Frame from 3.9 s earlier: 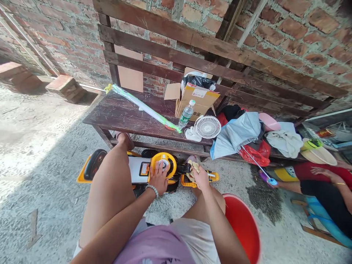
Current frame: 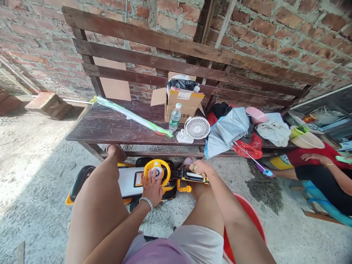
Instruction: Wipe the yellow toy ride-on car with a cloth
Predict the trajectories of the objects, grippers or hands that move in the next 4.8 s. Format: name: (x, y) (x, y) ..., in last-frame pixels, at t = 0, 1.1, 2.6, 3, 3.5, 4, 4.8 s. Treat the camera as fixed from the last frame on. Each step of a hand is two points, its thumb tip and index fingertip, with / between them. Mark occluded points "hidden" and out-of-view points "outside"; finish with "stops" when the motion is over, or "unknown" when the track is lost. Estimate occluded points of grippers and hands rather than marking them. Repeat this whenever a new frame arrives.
yellowish cleaning cloth: hidden (210, 184) (194, 182) (200, 181) (204, 182) (209, 184) (201, 179)

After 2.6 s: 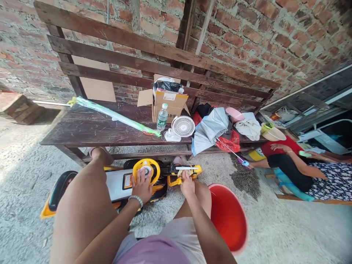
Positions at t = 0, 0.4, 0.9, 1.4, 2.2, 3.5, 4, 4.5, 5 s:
yellowish cleaning cloth: (183, 178) (188, 177) (193, 178) (197, 179) (189, 175) (180, 184) (183, 178) (168, 178) (166, 175)
right hand: (183, 184)/(183, 171) (182, 181)/(191, 172) unknown

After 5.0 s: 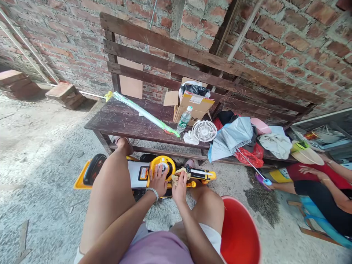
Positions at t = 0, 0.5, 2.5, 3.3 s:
yellowish cleaning cloth: (180, 175) (180, 181) (185, 169) (192, 169)
right hand: (176, 184)/(182, 171) (177, 186)/(178, 174) (181, 169)/(183, 167) (190, 169)/(191, 169)

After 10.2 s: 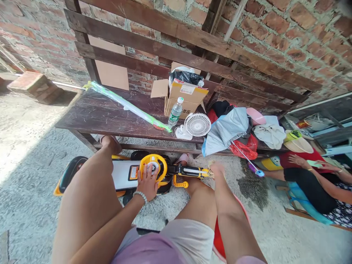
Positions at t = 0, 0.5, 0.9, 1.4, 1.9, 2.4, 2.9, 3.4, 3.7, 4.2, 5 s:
yellowish cleaning cloth: (201, 175) (199, 179) (191, 186) (184, 189) (168, 210) (169, 180) (172, 187) (171, 174) (171, 179) (169, 185) hidden
left hand: (156, 182)/(158, 169) (157, 181)/(157, 168) (157, 182)/(158, 168) (158, 182)/(159, 168) (158, 183)/(159, 168) (158, 183)/(160, 168) (157, 184)/(159, 169) (157, 183)/(159, 168) (158, 182)/(159, 168) (158, 183)/(159, 168) (150, 179)/(148, 165)

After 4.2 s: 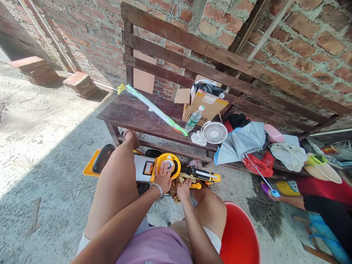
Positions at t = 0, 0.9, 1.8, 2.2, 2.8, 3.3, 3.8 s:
yellowish cleaning cloth: (179, 186) hidden (171, 189) (177, 189) (166, 190) (180, 177) (175, 155)
left hand: (170, 181)/(173, 167) (163, 176)/(163, 163) (164, 176)/(164, 163) (164, 176)/(164, 163) (162, 175)/(163, 163) (161, 168)/(159, 169) (161, 168)/(161, 173)

